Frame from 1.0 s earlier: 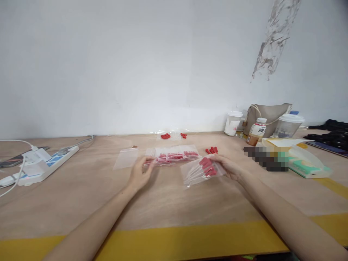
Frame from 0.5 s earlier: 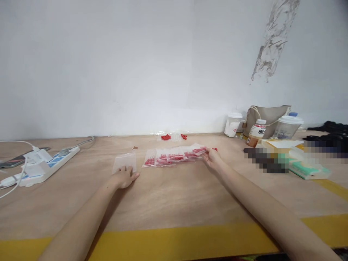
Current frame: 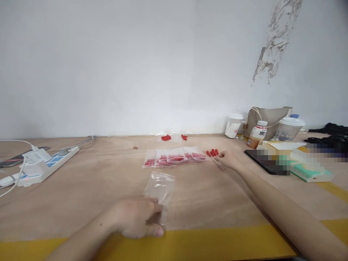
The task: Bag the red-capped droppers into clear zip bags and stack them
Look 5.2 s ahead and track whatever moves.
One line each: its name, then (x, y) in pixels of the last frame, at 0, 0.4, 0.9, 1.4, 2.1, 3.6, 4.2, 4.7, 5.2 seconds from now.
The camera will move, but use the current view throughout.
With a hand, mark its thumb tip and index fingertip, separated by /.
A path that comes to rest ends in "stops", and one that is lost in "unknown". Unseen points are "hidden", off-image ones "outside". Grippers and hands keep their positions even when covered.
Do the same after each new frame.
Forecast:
clear zip bag: (152, 172) (186, 183) (190, 186) (192, 187) (192, 184) (192, 184) (192, 184) (188, 184) (187, 185)
red-capped dropper: hidden (214, 155) (215, 153) (217, 169) (219, 167) (218, 168) (217, 168) (197, 176) (197, 178)
right hand: (214, 160)/(218, 163) (211, 157)/(213, 158) (212, 151)/(213, 156) (211, 166)/(219, 153) (215, 162)/(224, 159) (216, 162)/(225, 160) (214, 163)/(223, 161) (205, 173)/(207, 172) (205, 179)/(206, 177)

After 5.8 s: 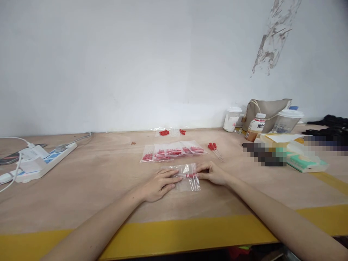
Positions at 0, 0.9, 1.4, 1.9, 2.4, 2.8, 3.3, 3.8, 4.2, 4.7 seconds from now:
red-capped dropper: hidden hidden (216, 149) (214, 153) (212, 159) (210, 158) (199, 166) (191, 171) (186, 171) (186, 171)
left hand: (175, 186)/(184, 179) (169, 183)/(174, 174) (170, 182)/(174, 173) (169, 182)/(174, 174) (169, 182)/(174, 172) (169, 182)/(174, 173) (170, 182)/(174, 173) (169, 182)/(175, 173) (169, 181)/(174, 172) (169, 181)/(176, 175)
right hand: (197, 176)/(193, 176) (196, 172)/(196, 173) (216, 154)/(215, 154) unknown

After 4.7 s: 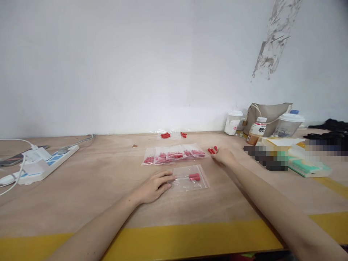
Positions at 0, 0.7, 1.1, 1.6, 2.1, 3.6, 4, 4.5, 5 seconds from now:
red-capped dropper: (217, 152) (216, 159) (212, 163) (207, 168) (190, 173) (189, 174) hidden hidden hidden
red-capped dropper: hidden (215, 154) (215, 154) (215, 154) (215, 154) (212, 162) (209, 165) (197, 174) (187, 175)
right hand: (210, 153)/(214, 154) (212, 157)/(220, 148) (211, 159)/(216, 155) (209, 164)/(213, 164) (201, 174)/(198, 171) (210, 161)/(216, 154) (207, 165)/(211, 161) (202, 176)/(204, 171) (216, 156)/(218, 155)

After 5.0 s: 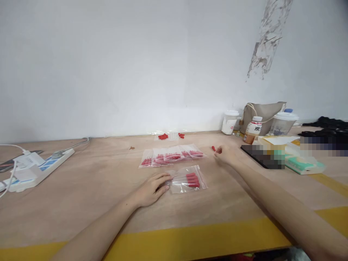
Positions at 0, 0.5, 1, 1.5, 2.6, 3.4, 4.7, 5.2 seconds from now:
clear zip bag: (187, 180) (187, 180) (187, 180) (187, 180) (187, 179) hidden (178, 172) (178, 171)
red-capped dropper: (215, 152) (214, 152) (212, 161) (196, 171) (184, 174) hidden hidden hidden
pile of filled dropper bags: (160, 157) (160, 157) (160, 157) (160, 157) (160, 157) (160, 156) (148, 157) (148, 157)
left hand: (169, 186)/(174, 178) (168, 186)/(173, 180) (170, 188)/(176, 178) (171, 188)/(176, 178) (170, 188)/(176, 177) (171, 164)/(175, 155) (174, 183)/(181, 176) (178, 181)/(177, 180)
right hand: (214, 156)/(216, 155) (213, 152)/(216, 143) (209, 158)/(215, 151) (202, 167)/(205, 166) (199, 162)/(196, 162) unknown

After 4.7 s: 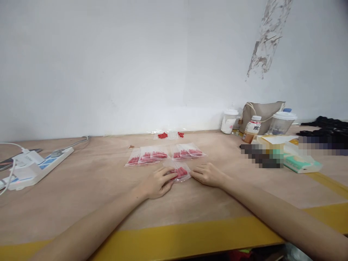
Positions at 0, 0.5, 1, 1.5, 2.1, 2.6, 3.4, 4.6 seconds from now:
clear zip bag: (177, 171) (177, 170) (178, 171) (180, 171) (180, 170) (178, 170) (182, 173) (209, 149)
left hand: (173, 182)/(180, 175) (177, 179)/(176, 179) (173, 182)/(177, 180) (169, 182)/(173, 181) (172, 180)/(176, 180) (172, 180)/(175, 180) (173, 184)/(171, 185) (192, 155)/(195, 153)
right hand: (194, 174)/(191, 175) (191, 177)/(191, 178) (192, 177)/(192, 179) (194, 178)/(192, 179) (191, 177)/(192, 179) (178, 180)/(180, 181) (189, 187)/(197, 183) (213, 158)/(211, 151)

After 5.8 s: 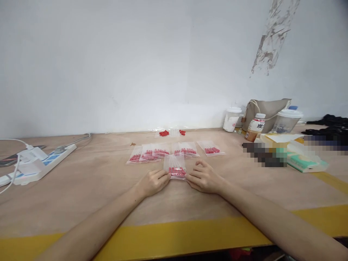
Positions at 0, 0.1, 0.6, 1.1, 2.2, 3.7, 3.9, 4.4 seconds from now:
clear zip bag of red-capped droppers: (176, 167) (175, 167) (176, 164) (176, 163) (178, 161) (206, 147) stops
small stack of filled dropper bags: (186, 150) (186, 150) (186, 150) (186, 150) (186, 150) (186, 148) (178, 148) (170, 151)
left hand: (170, 178)/(170, 178) (170, 177)/(171, 177) (183, 175)/(185, 174) (180, 174)/(183, 173) (175, 170)/(178, 169) (193, 156)/(194, 150) (183, 154)/(185, 150) (174, 156)/(177, 152)
right hand: (189, 179)/(187, 178) (190, 176)/(188, 177) (189, 172)/(191, 176) (188, 171)/(188, 173) (189, 169)/(185, 171) (215, 151)/(211, 150) (218, 152)/(212, 149) (196, 160)/(194, 157)

